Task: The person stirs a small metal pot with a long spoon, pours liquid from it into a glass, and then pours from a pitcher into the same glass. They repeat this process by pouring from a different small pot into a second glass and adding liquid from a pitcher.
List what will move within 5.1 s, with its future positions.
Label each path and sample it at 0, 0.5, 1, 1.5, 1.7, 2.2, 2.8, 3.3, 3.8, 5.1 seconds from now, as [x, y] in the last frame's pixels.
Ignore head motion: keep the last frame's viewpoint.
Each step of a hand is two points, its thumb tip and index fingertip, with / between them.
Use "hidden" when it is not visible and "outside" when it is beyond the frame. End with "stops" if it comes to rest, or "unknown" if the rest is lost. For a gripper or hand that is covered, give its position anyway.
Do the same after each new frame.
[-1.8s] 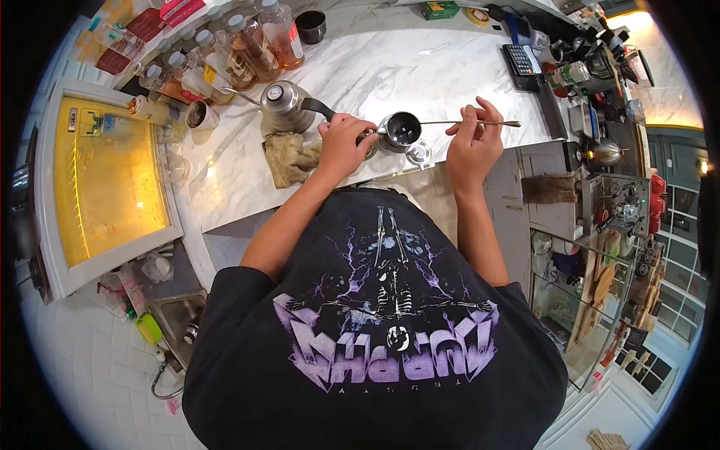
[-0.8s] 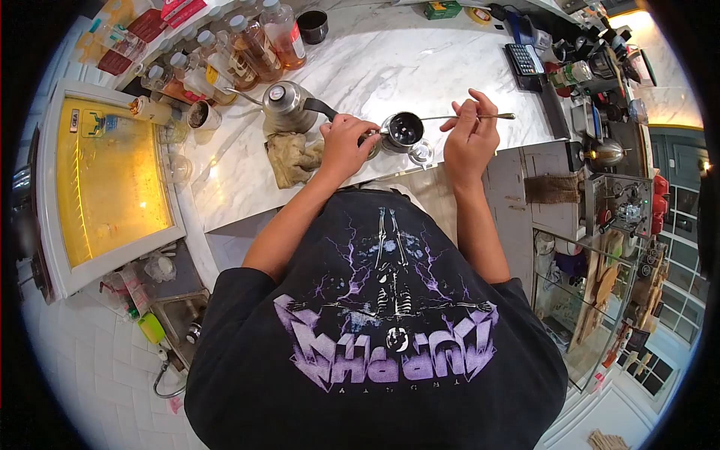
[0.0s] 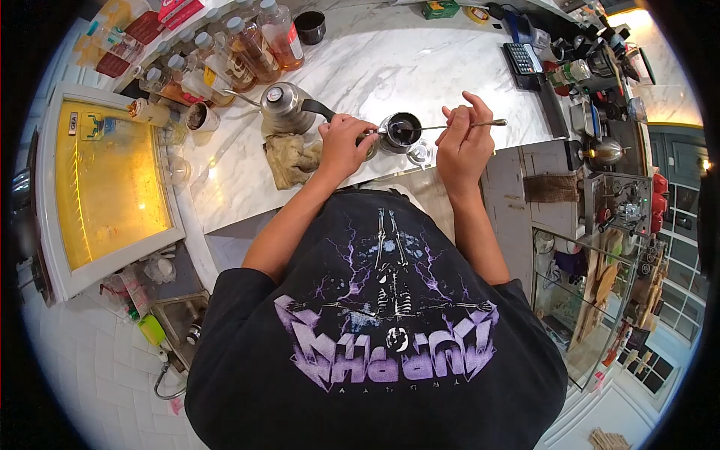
long metal bar spoon: [453, 126] [465, 124] [464, 125] [469, 121] [469, 118] [460, 119] [467, 132] [471, 134] [458, 133] [463, 140]
right hand: [459, 110]/[463, 94] [477, 110]/[477, 96] [462, 118]/[461, 104] [465, 113]/[464, 102] [461, 112]/[459, 101] [449, 114]/[449, 104] [453, 130]/[447, 119] [451, 132]/[443, 120] [443, 133]/[439, 122] [450, 137]/[450, 127]

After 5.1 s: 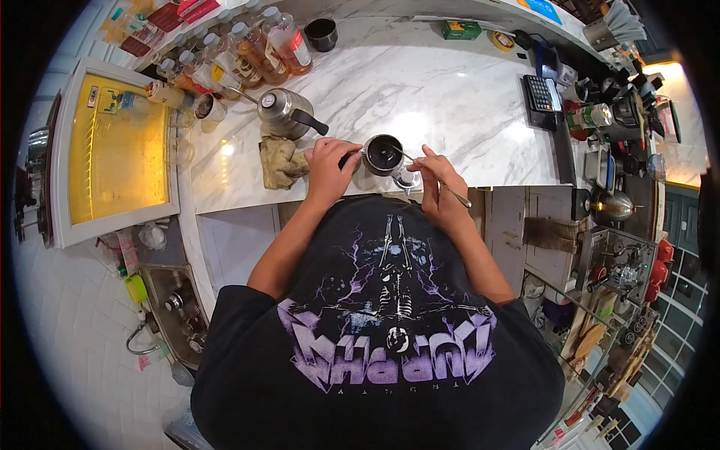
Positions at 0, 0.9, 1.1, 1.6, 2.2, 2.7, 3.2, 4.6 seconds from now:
long metal bar spoon: [431, 175] [432, 148] [430, 163] [420, 146] [417, 153] [419, 166] [428, 168] [425, 155]
right hand: [419, 170]/[417, 160] [420, 140]/[419, 129] [421, 154]/[421, 140] [409, 138]/[411, 121] [399, 143]/[407, 122] [408, 153]/[414, 133] [425, 158]/[432, 141] [417, 145]/[422, 131]

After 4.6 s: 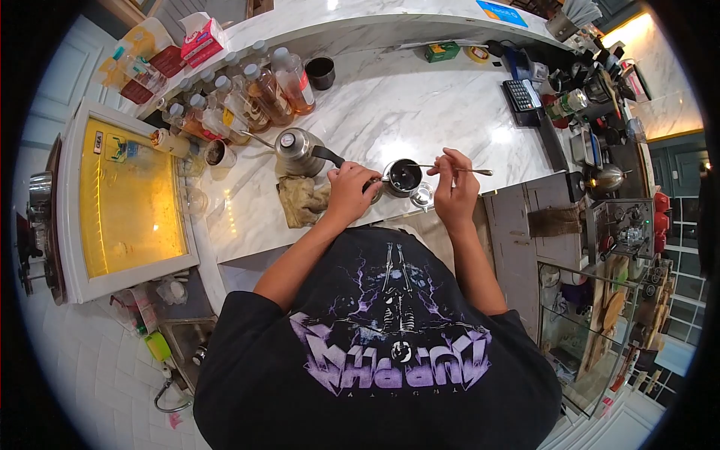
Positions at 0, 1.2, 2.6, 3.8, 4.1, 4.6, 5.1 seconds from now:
long metal bar spoon: [449, 169] [454, 186] [449, 183] [457, 170] [446, 163] [444, 161] [446, 167]
right hand: [440, 161]/[443, 149] [443, 176]/[445, 167] [442, 173]/[440, 162] [453, 162]/[453, 151] [437, 157]/[437, 147] [432, 158]/[431, 147] [433, 160]/[432, 150]

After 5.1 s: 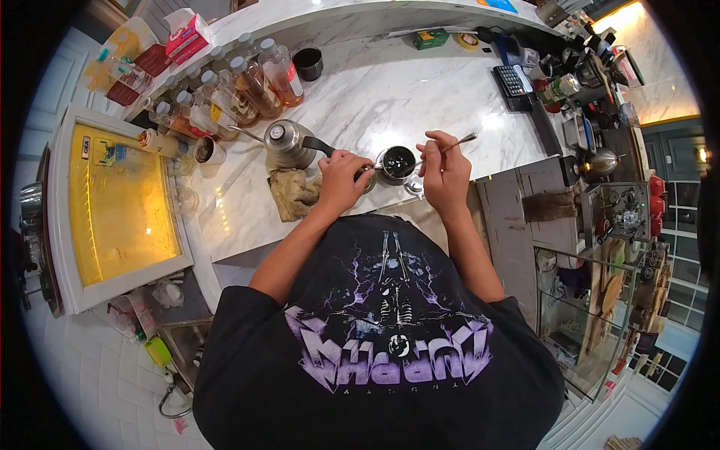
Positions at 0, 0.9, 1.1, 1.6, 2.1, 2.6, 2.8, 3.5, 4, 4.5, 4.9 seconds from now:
long metal bar spoon: [441, 152] [426, 155] [436, 143] [437, 145] [438, 156] [445, 149] [450, 149] [444, 158] [441, 149] [445, 162] [445, 143]
right hand: [427, 145]/[426, 135] [412, 146]/[413, 138] [431, 135]/[430, 127] [426, 137]/[423, 129] [435, 143]/[430, 135] [449, 136]/[441, 130] [457, 137]/[449, 131] [442, 145]/[440, 141] [436, 138]/[433, 131] [439, 147]/[437, 139] [438, 134]/[436, 129]

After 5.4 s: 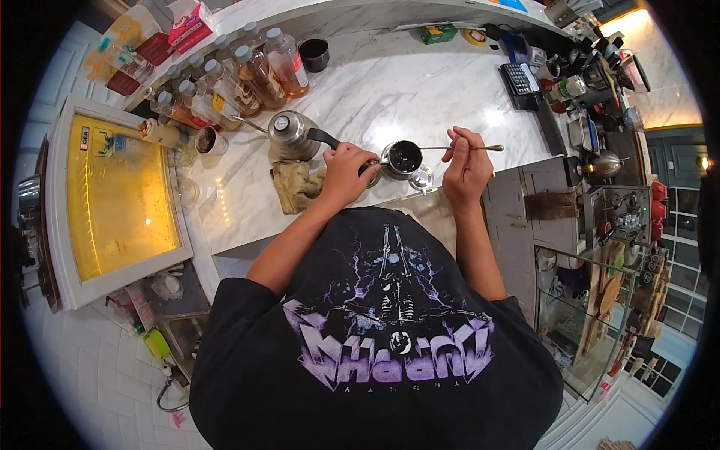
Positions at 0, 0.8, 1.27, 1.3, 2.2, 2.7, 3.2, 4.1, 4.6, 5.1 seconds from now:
right hand: [458, 138]/[453, 129] [459, 146]/[454, 134] [455, 145]/[454, 133] [455, 145]/[453, 134] [447, 134]/[451, 120] [454, 137]/[456, 124] [443, 140]/[447, 129] [441, 141]/[439, 132] [450, 134]/[444, 128] [449, 137]/[446, 125]

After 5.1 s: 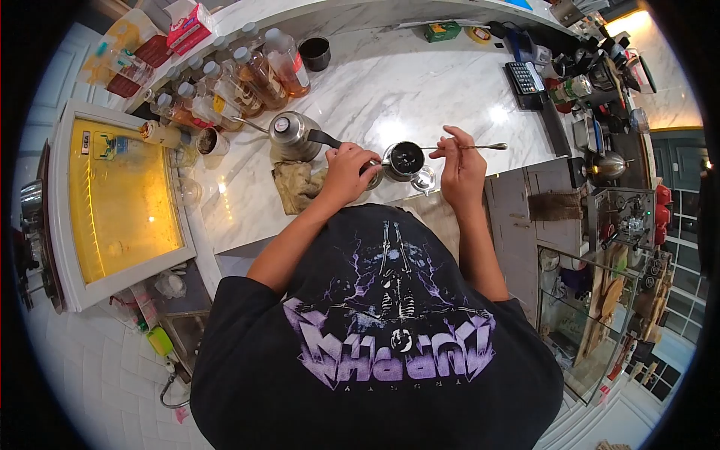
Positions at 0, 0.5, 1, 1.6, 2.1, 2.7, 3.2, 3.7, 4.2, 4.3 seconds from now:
right hand: [451, 141]/[447, 128] [432, 149]/[426, 139] [444, 153]/[440, 143] [440, 152]/[435, 144] [463, 145]/[459, 139] [453, 148]/[457, 141] [447, 147]/[450, 138] [461, 143]/[459, 136] stops

